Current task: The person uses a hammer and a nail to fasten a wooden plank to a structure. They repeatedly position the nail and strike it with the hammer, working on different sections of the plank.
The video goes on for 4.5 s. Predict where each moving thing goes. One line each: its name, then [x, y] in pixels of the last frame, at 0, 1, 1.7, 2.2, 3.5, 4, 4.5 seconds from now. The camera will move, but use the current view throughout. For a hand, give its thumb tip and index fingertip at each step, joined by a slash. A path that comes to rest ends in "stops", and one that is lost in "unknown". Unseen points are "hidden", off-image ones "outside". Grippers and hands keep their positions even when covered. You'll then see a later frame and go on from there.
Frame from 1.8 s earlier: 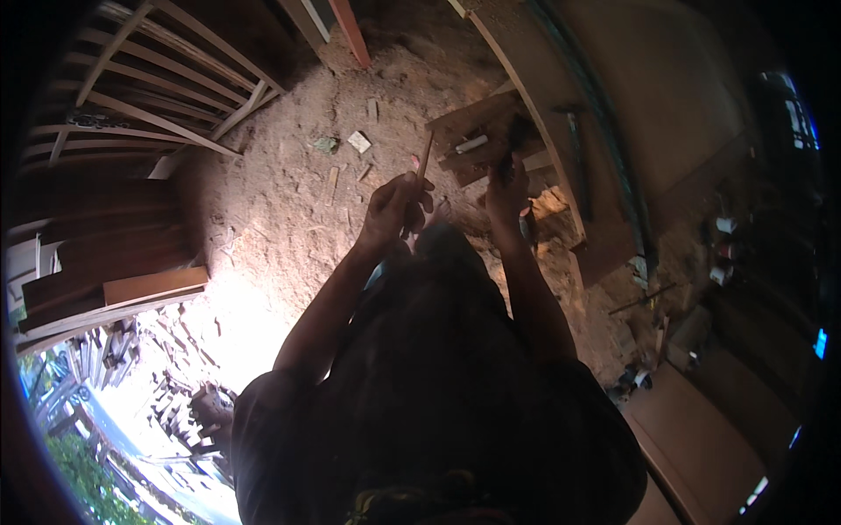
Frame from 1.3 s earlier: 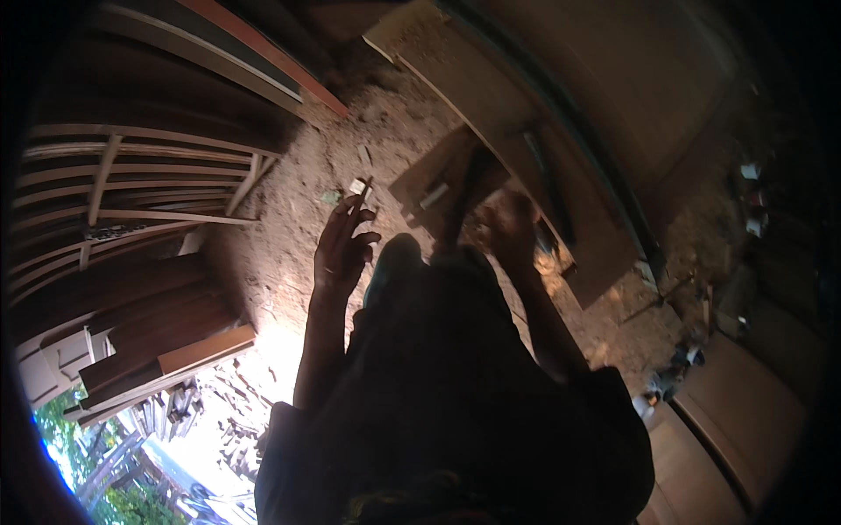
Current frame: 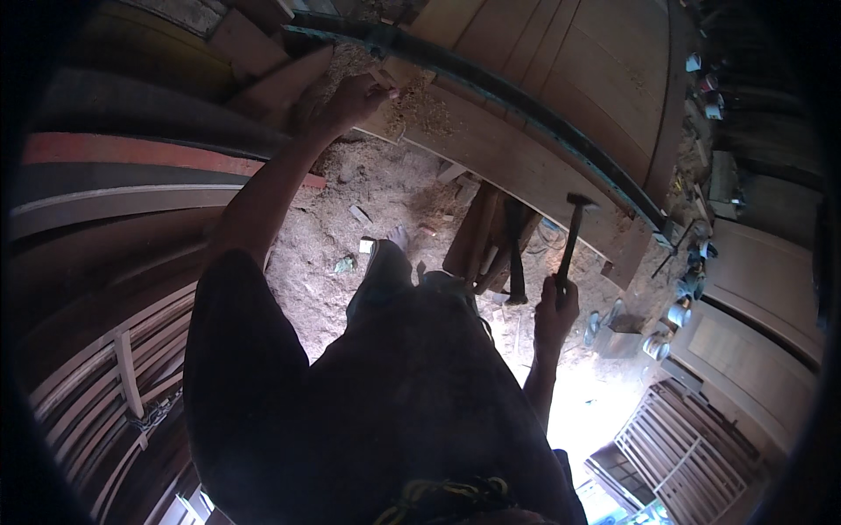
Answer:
hammer: [570, 243] [456, 90] [471, 40] [488, 127] [666, 193] [468, 126] [434, 73]
thin wooden peg stick: [390, 92] [408, 82] [402, 86] [408, 92] stops
left hand: [396, 94]/[392, 89] [404, 94]/[412, 87] [406, 102]/[412, 90] [396, 99]/[390, 84] [385, 109]/[400, 107] stops
right hand: [549, 279]/[550, 278] [466, 147]/[471, 145] [491, 119]/[499, 122] [496, 179]/[506, 187] [503, 146]/[499, 139] [482, 179]/[490, 189] [471, 144]/[484, 143]

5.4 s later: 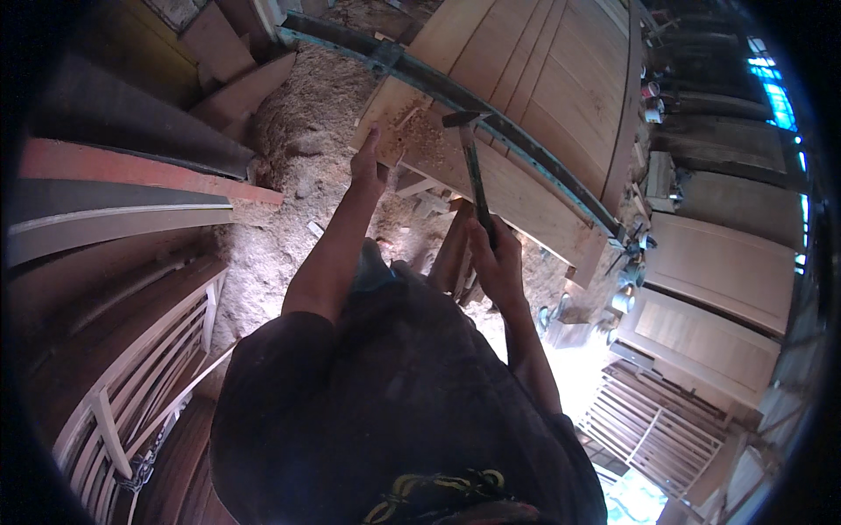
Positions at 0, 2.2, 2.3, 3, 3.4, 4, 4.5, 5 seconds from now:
hammer: [474, 177] [539, 284] [539, 285] [527, 236] [518, 252] [570, 151] [514, 19] [497, 123]
wide-bladed chisel: hidden [497, 175] [493, 174] [484, 157] [475, 168] [334, 125] [349, 112] [324, 144]
left hand: [374, 126]/[377, 124] [473, 182]/[476, 168] [473, 181]/[474, 167] [467, 175]/[468, 159] [453, 198]/[460, 179] [322, 87]/[321, 105] [350, 74]/[355, 90] [341, 107]/[341, 129]
right hand: [473, 223]/[471, 229] [513, 304]/[507, 307] [513, 305]/[506, 308] [508, 266]/[507, 261] [503, 273]/[492, 275] [567, 189]/[565, 201] outside [515, 153]/[518, 159]

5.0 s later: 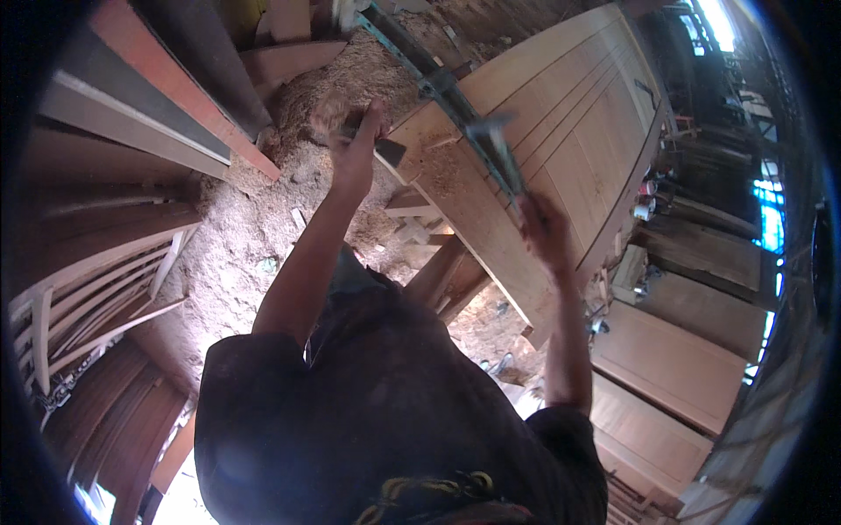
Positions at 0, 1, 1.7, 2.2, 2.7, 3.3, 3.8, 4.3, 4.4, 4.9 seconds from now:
hammer: [510, 173] [493, 245] stops
wide-bladed chisel: [364, 136] [489, 315] [462, 259] [411, 223] [404, 210] [403, 199] [409, 194] [397, 194] [406, 184] [495, 329]
thin wooden peg stick: [444, 139] hidden [324, 252] [272, 278] [272, 239] [272, 259] [289, 249] [303, 246] [306, 245] [310, 231]
left hand: [380, 109]/[373, 130] [392, 65]/[397, 67] [338, 213]/[336, 222] [257, 266]/[252, 287] [256, 236]/[257, 253] [256, 260]/[259, 278] [272, 252]/[273, 263] [287, 251]/[286, 254] [289, 255]/[289, 258] [290, 236]/[289, 239]
right hand: [517, 204]/[517, 211] [504, 303]/[490, 302] [437, 288]/[452, 279] [398, 254]/[412, 232] [395, 238]/[404, 220] [390, 232]/[400, 209] [396, 218]/[405, 196] [384, 224]/[391, 209] [391, 205]/[402, 188] [483, 332]/[493, 329]

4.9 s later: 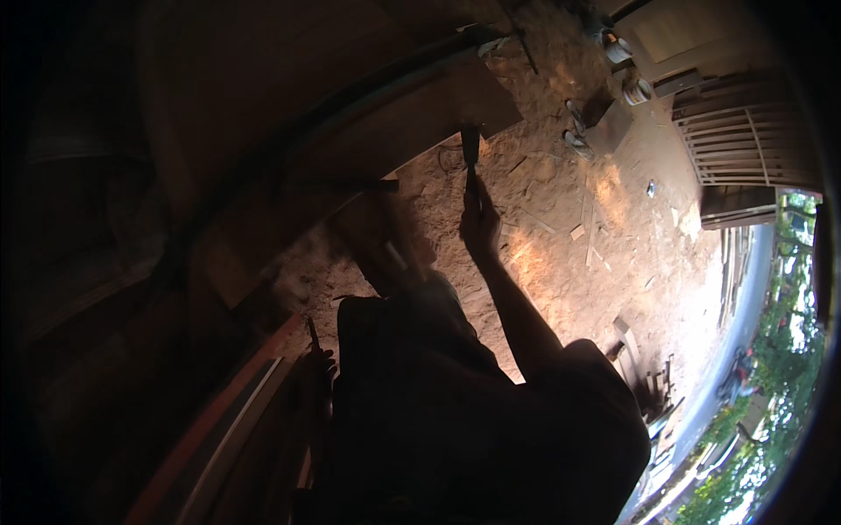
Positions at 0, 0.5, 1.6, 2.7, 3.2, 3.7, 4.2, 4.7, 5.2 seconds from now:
wide-bladed chisel: [472, 177] [468, 150] [506, 179] [475, 208] [500, 209] [387, 347] [376, 351] [367, 335] [379, 315]
thin wooden peg stick: [314, 336] [323, 316] [377, 301] [372, 288] [369, 286] [380, 287] [383, 289] [377, 294] [382, 289]
left hand: [316, 352]/[322, 349] [329, 333]/[331, 328] [381, 308]/[383, 312] [372, 305]/[375, 303] [365, 302]/[370, 308] [373, 295]/[377, 301] [377, 298]/[380, 298] [373, 296]/[378, 300] [376, 291]/[380, 299]
right hand: [467, 197]/[473, 178] [466, 169]/[471, 140] [507, 206]/[511, 185] [472, 237]/[482, 212] [491, 255]/[512, 226] [383, 375]/[396, 358] [376, 367]/[388, 350] [358, 357]/[367, 339] [370, 331]/[383, 314]

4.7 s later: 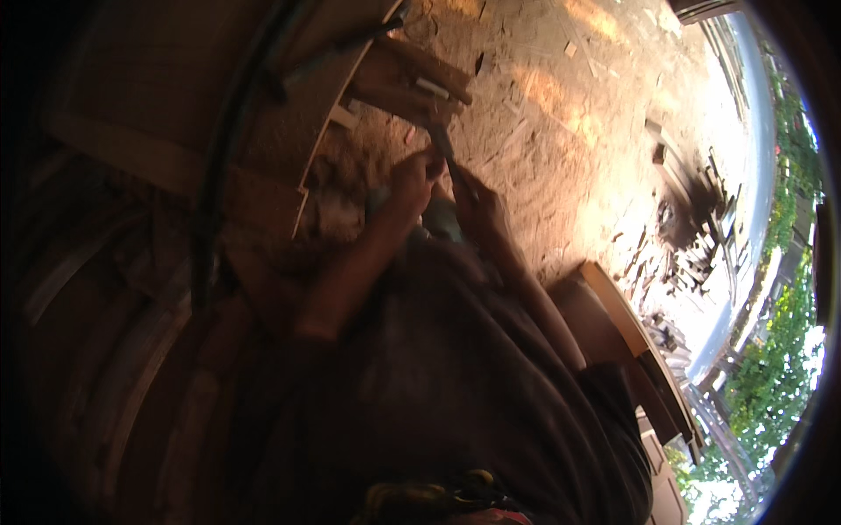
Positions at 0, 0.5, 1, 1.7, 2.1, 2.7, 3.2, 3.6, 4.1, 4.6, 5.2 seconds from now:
wide-bladed chisel: [453, 168] [451, 153] [457, 173] [449, 151] [450, 152] [456, 175] [449, 168] [449, 152] [451, 178] [453, 175] [450, 166]
right hand: [458, 195]/[455, 175] [451, 172]/[453, 152] [459, 195]/[460, 171] [450, 170]/[450, 152] [450, 167]/[452, 149] [459, 197]/[461, 175] [448, 186]/[446, 162] [448, 170]/[448, 150] [450, 191]/[451, 164] [454, 191]/[456, 169] [451, 183]/[452, 159]

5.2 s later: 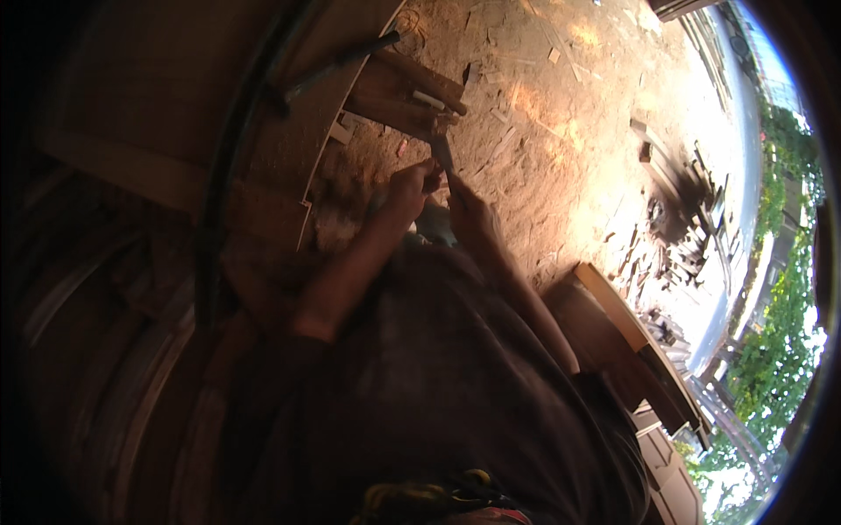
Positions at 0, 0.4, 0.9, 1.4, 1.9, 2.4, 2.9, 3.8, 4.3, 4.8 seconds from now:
wide-bladed chisel: [449, 175] [452, 162] [453, 184] [453, 188] [453, 165] [458, 190] [454, 167] [454, 188] [451, 176] [455, 168]
right hand: [452, 190]/[451, 167] [451, 185]/[452, 167] [454, 211]/[456, 185] [452, 204]/[452, 179] [456, 190]/[455, 172] [457, 213]/[456, 186] [455, 190]/[458, 164] [452, 199]/[452, 175] [454, 198]/[457, 173] [457, 193]/[457, 172]

